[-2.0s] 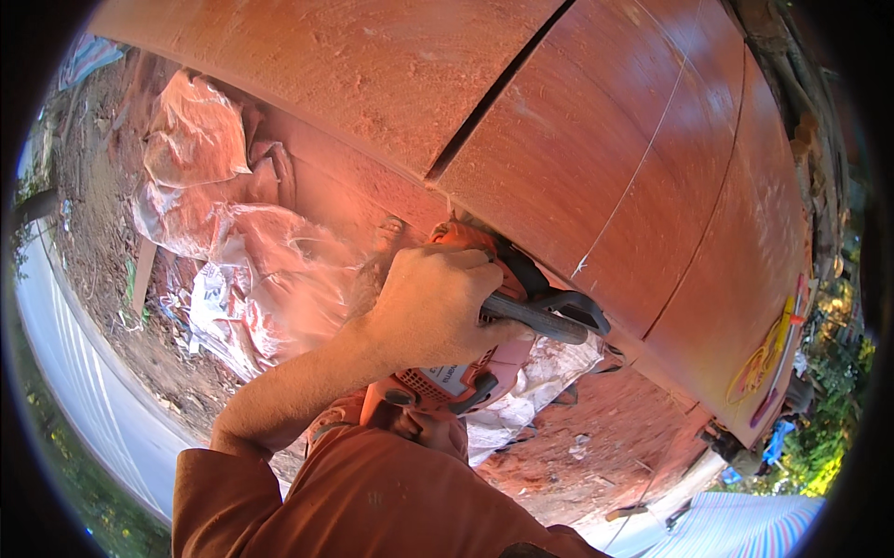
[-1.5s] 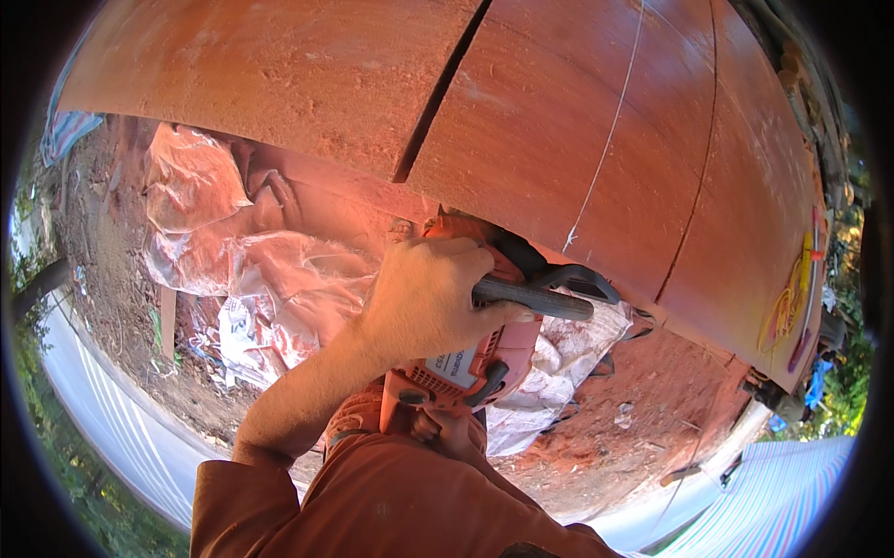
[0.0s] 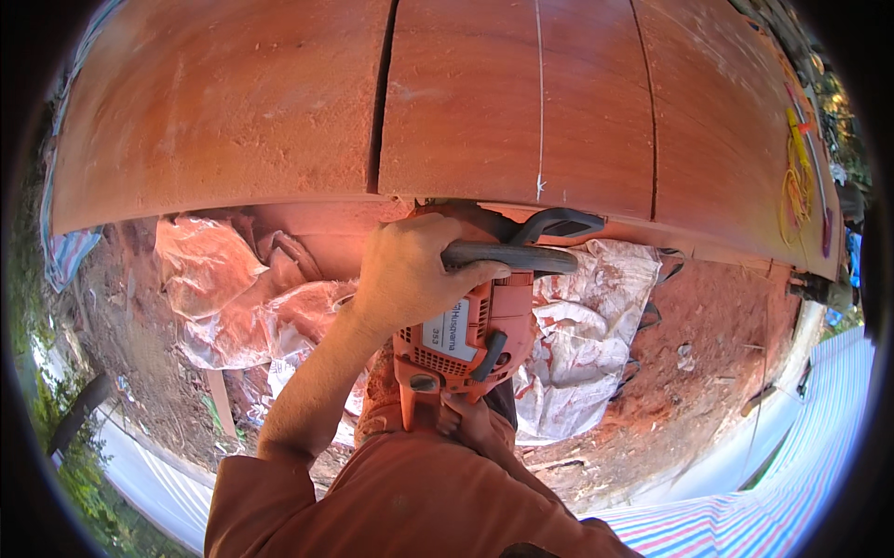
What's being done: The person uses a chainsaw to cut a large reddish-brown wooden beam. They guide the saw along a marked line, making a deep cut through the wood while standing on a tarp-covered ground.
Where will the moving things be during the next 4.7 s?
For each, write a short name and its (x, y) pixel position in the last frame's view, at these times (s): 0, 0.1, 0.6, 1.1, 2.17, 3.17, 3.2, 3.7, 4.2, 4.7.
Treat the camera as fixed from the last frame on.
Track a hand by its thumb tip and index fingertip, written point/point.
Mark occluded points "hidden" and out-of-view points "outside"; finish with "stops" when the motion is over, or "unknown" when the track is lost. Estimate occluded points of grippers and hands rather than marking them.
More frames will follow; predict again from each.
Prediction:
orange Husqvarna chainsaw: (464, 312) (464, 309) (462, 324) (456, 306) (478, 341) (463, 357) (464, 354) (464, 313) (466, 303) (464, 329)
left hand: (496, 274)/(449, 258) (496, 271)/(451, 253) (490, 290)/(462, 271) (477, 254)/(431, 246) (514, 315)/(473, 294) (484, 320)/(445, 306) (481, 317)/(443, 304) (481, 258)/(436, 253) (479, 255)/(436, 249) (480, 284)/(437, 279)
right hand: (445, 392)/(447, 400) (443, 388)/(444, 397) (442, 404)/(438, 403) (445, 376)/(444, 387) (454, 405)/(454, 416) (460, 415)/(463, 424) (459, 413)/(462, 422) (455, 379)/(459, 390) (457, 372)/(463, 386) (464, 391)/(462, 402)

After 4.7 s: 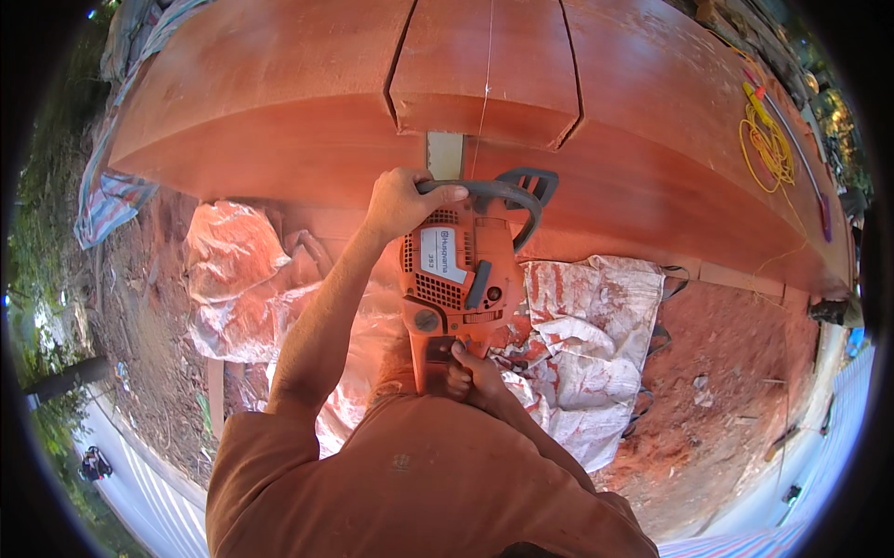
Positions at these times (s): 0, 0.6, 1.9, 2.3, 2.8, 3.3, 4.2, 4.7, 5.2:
orange Husqvarna chainsaw: (454, 258) (440, 245) (441, 233) (437, 251) (434, 287) (430, 250) (423, 255) (427, 303) (433, 278)
left hand: (462, 193)/(431, 204) (446, 183)/(424, 189) (442, 171)/(424, 177) (439, 191)/(416, 198) (433, 228)/(408, 233) (430, 185)/(403, 198) (422, 192)/(398, 205) (424, 243)/(397, 252) (430, 215)/(405, 226)
right hand: (454, 345)/(453, 359) (434, 331)/(439, 352) (432, 321)/(440, 341) (431, 338)/(440, 359) (427, 370)/(438, 387) (423, 333)/(427, 354) (413, 342)/(425, 361) (422, 383)/(430, 400) (428, 362)/(439, 381)

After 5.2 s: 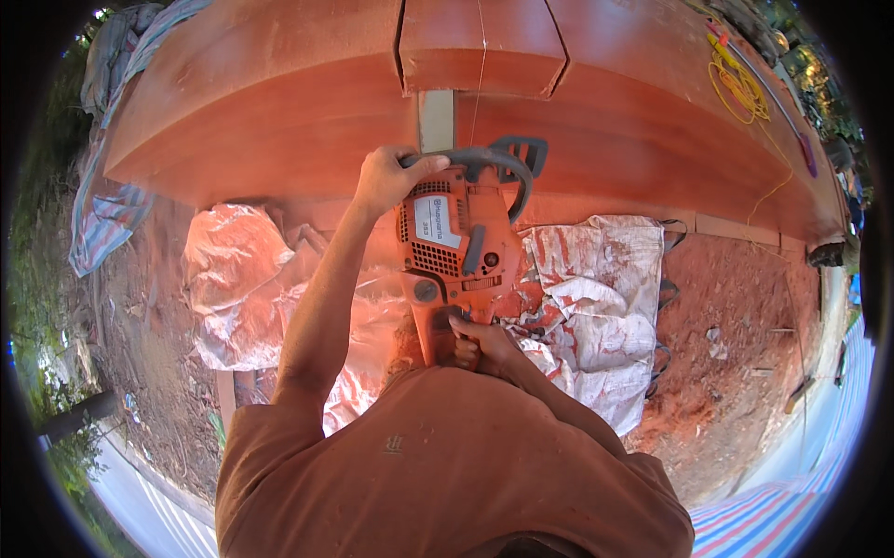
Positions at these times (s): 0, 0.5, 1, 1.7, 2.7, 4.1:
orange Husqvarna chainsaw: (451, 226) (449, 171) (453, 212) (465, 240) (467, 216) (462, 188)
left hand: (444, 161)/(419, 179) (448, 110)/(425, 124) (449, 150)/(429, 160) (457, 176)/(436, 183) (463, 150)/(434, 168) (462, 124)/(433, 142)
right hand: (454, 317)/(467, 336) (448, 259)/(456, 279) (456, 305)/(469, 322) (471, 330)/(483, 347) (476, 303)/(489, 320) (468, 278)/(469, 295)

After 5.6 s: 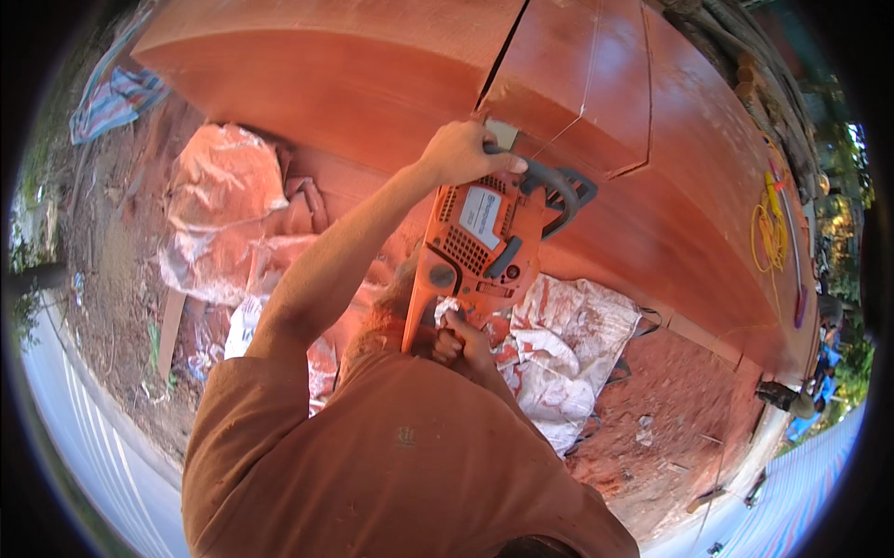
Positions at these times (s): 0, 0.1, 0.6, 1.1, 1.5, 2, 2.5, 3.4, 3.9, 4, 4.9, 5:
orange Husqvarna chainsaw: (487, 227) (492, 222) (484, 212) (474, 229) (484, 203) (487, 201) (482, 215) (486, 204) (482, 227) (481, 231) (482, 217) (486, 213)
left hand: (521, 168)/(486, 166) (524, 162)/(493, 157) (516, 155)/(483, 153) (511, 169)/(471, 170) (517, 145)/(480, 146) (518, 144)/(481, 146) (513, 154)/(490, 152) (521, 147)/(486, 145) (512, 173)/(496, 156) (510, 176)/(494, 159) (501, 163)/(491, 150) (509, 161)/(496, 148)
right hand: (450, 314)/(444, 329) (454, 305)/(449, 319) (445, 296)/(444, 312) (438, 312)/(438, 329) (444, 287)/(446, 306) (447, 286)/(449, 305) (448, 299)/(439, 310) (449, 286)/(440, 294) (447, 318)/(439, 326) (447, 323)/(438, 332) (436, 302)/(431, 310) (440, 300)/(435, 311)

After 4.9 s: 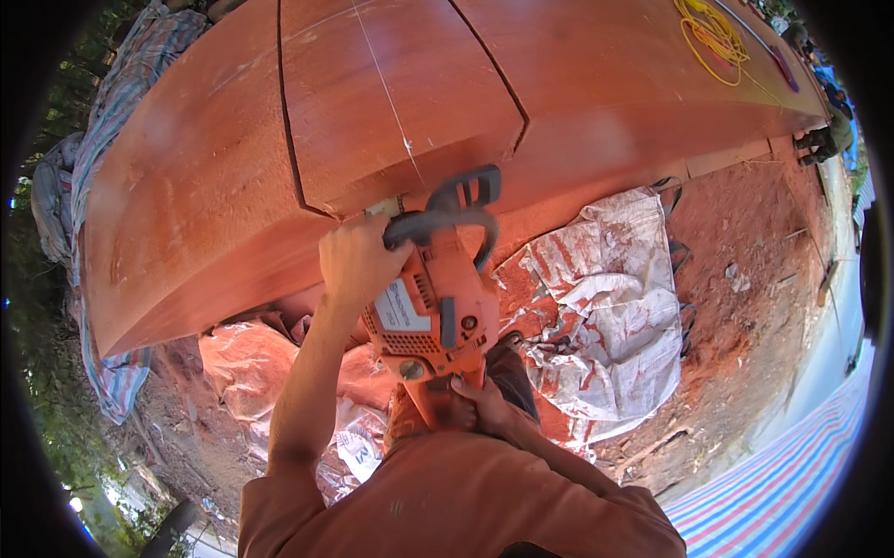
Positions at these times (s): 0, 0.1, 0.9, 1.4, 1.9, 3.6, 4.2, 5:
orange Husqvarna chainsaw: (430, 293) (431, 288) (429, 282) (436, 290) (438, 277) (481, 318) (475, 313) (466, 297)
left hand: (402, 242)/(383, 240) (406, 235)/(385, 235) (399, 227)/(379, 228) (409, 238)/(393, 236) (407, 226)/(394, 223) (470, 274)/(455, 271) (464, 264)/(449, 263) (450, 240)/(431, 244)
right hand: (454, 380)/(457, 386) (456, 376)/(461, 384) (455, 372)/(465, 382) (465, 379)/(478, 387) (471, 368)/(486, 380) (506, 400)/(521, 410) (498, 395)/(510, 404) (493, 382)/(503, 391)

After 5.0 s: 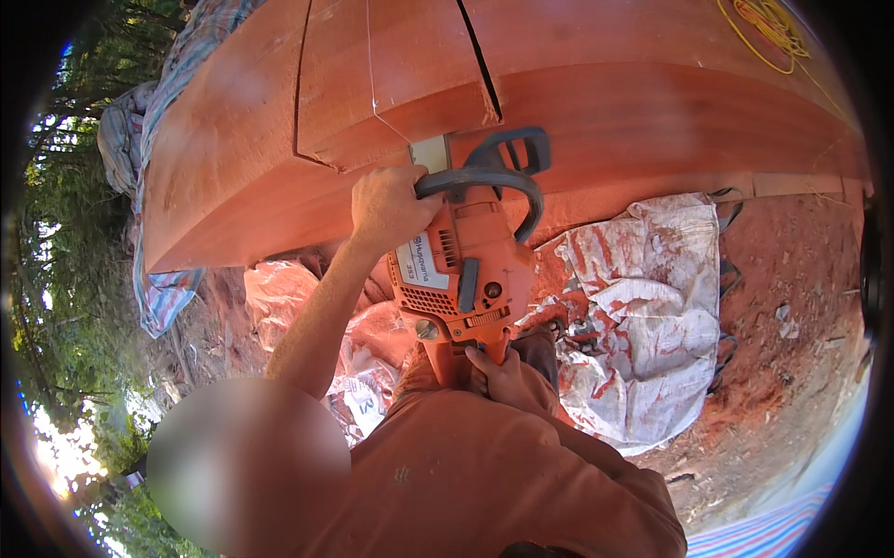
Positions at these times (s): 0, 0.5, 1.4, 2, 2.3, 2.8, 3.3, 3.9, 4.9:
orange Husqvarna chainsaw: (453, 255) (446, 241) (458, 252) (459, 256) (473, 282) (468, 276) (452, 266) (454, 262) (459, 231)
left hand: (437, 195)/(421, 198) (432, 184)/(420, 185) (439, 191)/(427, 191) (455, 196)/(438, 193) (472, 226)/(455, 221) (465, 217)/(449, 213) (451, 207)/(439, 203) (459, 205)/(450, 198) (454, 175)/(443, 173)
right hand: (470, 350)/(481, 363) (461, 340)/(470, 346) (474, 352)/(479, 359) (472, 356)/(481, 363) (482, 378)/(492, 385) (474, 370)/(481, 375) (458, 359)/(464, 365) (457, 351)/(464, 359) (470, 332)/(476, 339)

